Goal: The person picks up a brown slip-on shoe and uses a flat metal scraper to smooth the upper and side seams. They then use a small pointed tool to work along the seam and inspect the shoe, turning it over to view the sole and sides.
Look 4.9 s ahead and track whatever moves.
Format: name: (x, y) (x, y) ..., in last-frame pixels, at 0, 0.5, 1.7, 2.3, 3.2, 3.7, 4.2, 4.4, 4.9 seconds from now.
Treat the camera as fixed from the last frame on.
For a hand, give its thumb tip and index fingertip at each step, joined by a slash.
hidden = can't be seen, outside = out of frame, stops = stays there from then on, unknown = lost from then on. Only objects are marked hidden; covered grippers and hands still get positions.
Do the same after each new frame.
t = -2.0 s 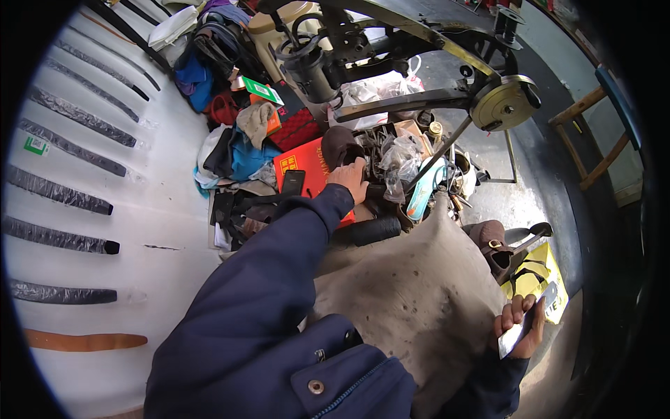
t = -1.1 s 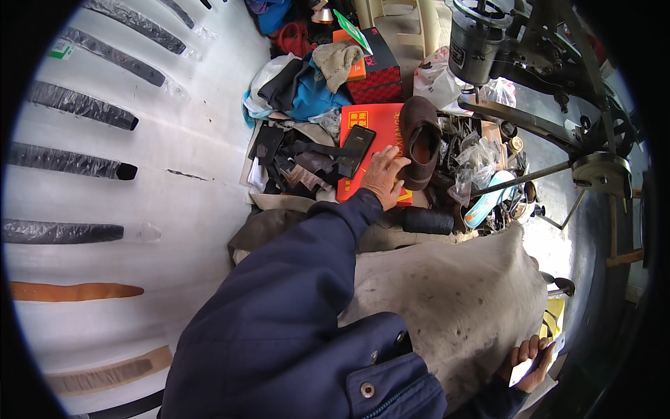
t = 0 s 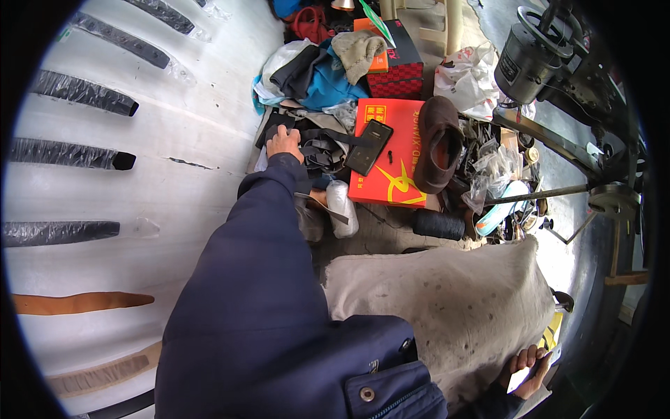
brown slip-on shoe with buckle: (438, 144) (438, 144) (438, 144) (438, 144) (438, 132) (436, 131) (427, 165) (438, 206) (501, 418)
flat metal scraper: (532, 372) (531, 369) (530, 368) (527, 369) (525, 372) (526, 369) (529, 371) (527, 379) (491, 417)
left hand: (296, 149)/(298, 140) (340, 150)/(347, 128) (336, 173)/(342, 169) (365, 178)/(366, 166) (450, 169)/(441, 145) (442, 160)/(434, 149) (420, 170)/(421, 160) (418, 222)/(433, 197) outside/(482, 403)
right hand: (552, 355)/(539, 356) (550, 354)/(539, 353) (551, 352)/(538, 352) (550, 351)/(538, 353) (549, 354)/(537, 355) (549, 351)/(537, 353) (548, 357)/(536, 359) (545, 367)/(533, 367) (497, 410)/(512, 387)

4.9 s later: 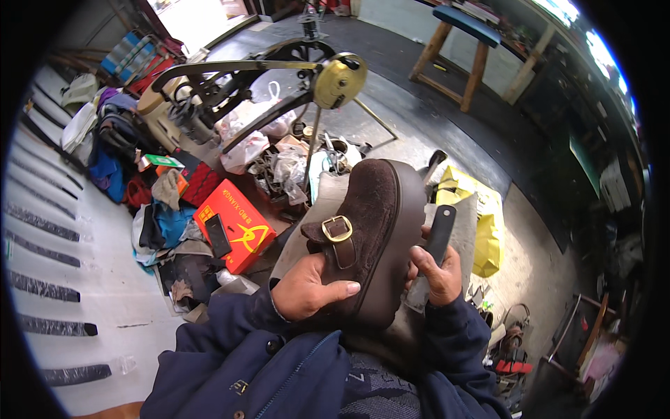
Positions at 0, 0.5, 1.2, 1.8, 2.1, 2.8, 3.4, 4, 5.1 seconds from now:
flat metal scraper: (431, 258) (424, 265) (424, 265) (424, 266) (433, 266) (457, 213) (454, 206) stops
left hand: (358, 288)/(370, 258) (381, 269)/(388, 245) (379, 251)/(386, 228) (392, 264)/(395, 245) (388, 257)/(392, 246) (379, 256)/(382, 247) (382, 262)/(384, 252) (382, 263)/(384, 251) (382, 246)/(387, 238)
right hand: (413, 249)/(415, 230) (405, 261)/(408, 244) (405, 258)/(410, 245) (406, 260)/(411, 249) (425, 251)/(417, 246) (471, 193)/(442, 206) (466, 184)/(439, 198) (459, 182)/(437, 196) (455, 181)/(434, 199)

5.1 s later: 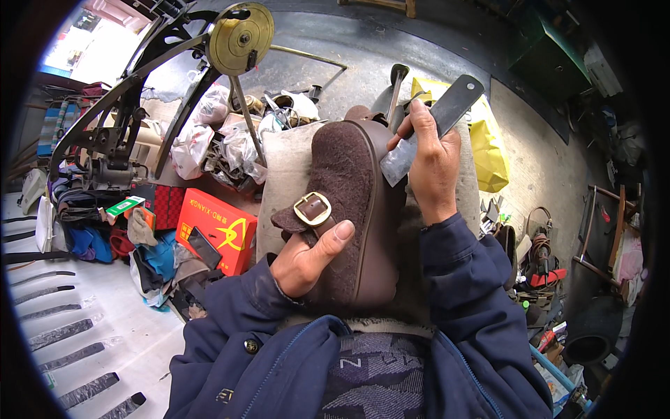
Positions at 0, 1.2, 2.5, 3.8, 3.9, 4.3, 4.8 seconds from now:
flat metal scraper: (431, 130) (436, 145) (438, 172) (433, 203) (432, 206) (429, 216) (425, 230)
left hand: (348, 226)/(357, 206) (348, 225)/(359, 203) (351, 228)/(361, 203) (352, 241)/(373, 212) (352, 243)/(375, 214) (349, 229)/(366, 209) (347, 229)/(359, 212)
right hand: (422, 102)/(402, 134) (433, 115)/(410, 143) (434, 139)/(411, 165) (425, 173)/(402, 201) (424, 175)/(401, 204) (420, 187)/(398, 215) (413, 202)/(391, 231)

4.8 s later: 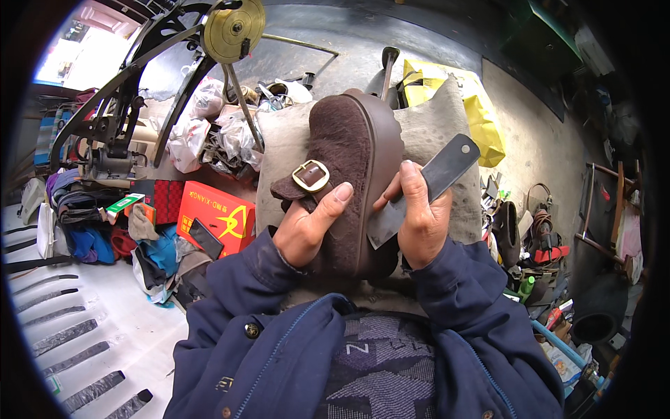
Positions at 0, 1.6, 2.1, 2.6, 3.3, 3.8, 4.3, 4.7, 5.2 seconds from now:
brown slip-on shoe with buckle: (350, 184) (364, 186) (364, 183) (363, 182) (363, 182) (360, 187) (360, 187) (360, 187) (367, 185)
flat metal scraper: (424, 191) (430, 201) (430, 190) (419, 179) (419, 178) (448, 181) (457, 185) stops
left hand: (346, 194)/(357, 179) (331, 204)/(338, 195) (329, 203)/(334, 197) (334, 203)/(338, 195) (334, 202)/(338, 194) (256, 200)/(257, 191) (237, 253)/(246, 230) (297, 205)/(303, 185) (305, 216)/(295, 227)
right hand: (409, 163)/(390, 194) (423, 202)/(402, 184) (407, 193)/(402, 170) (392, 183)/(391, 165) (388, 184)/(387, 170) (432, 180)/(433, 162) (452, 179)/(444, 161) (444, 177)/(435, 161) (441, 179)/(435, 164)

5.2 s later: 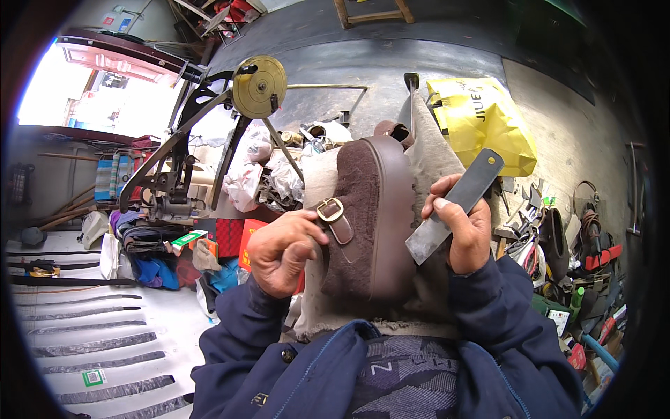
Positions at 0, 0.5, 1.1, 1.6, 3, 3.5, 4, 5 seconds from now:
flat metal scraper: (454, 206) (473, 201) (481, 214) (455, 227) (449, 225) (434, 210) (435, 208) (421, 203)
left hand: (315, 247)/(313, 256) (331, 259)/(332, 253) (345, 160)/(357, 162) (369, 223)/(369, 207) (373, 224)/(371, 210) (369, 226)/(359, 213) (377, 278)/(382, 260) (378, 279)/(380, 261)
right hand: (443, 202)/(436, 189) (468, 188)/(457, 176) (473, 207)/(455, 194) (442, 223)/(425, 214) (436, 222)/(420, 216) (416, 218)/(403, 205) (418, 214)/(408, 206) (405, 214)/(400, 210)

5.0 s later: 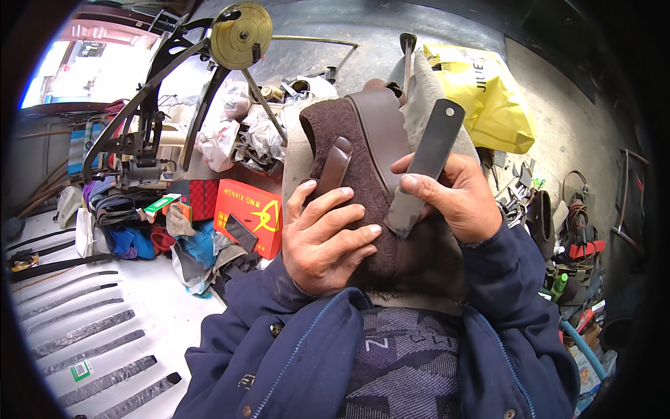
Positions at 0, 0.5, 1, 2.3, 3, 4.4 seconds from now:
brown slip-on shoe with buckle: (362, 182) (363, 184) (353, 173) (344, 172) (344, 171) (354, 182)
flat metal scraper: (425, 168) (444, 172) (447, 178) (446, 193) (443, 191) (546, 206)
left hand: (371, 249)/(375, 230) (360, 231)/(368, 222) (359, 231)/(370, 222) (364, 227)/(376, 220) (363, 224)/(375, 221) (250, 224)/(245, 224)
right hand: (407, 179)/(399, 174) (431, 171)/(420, 163) (433, 178)/(422, 168) (419, 208)/(418, 186) (414, 208)/(412, 189) (547, 199)/(539, 182)

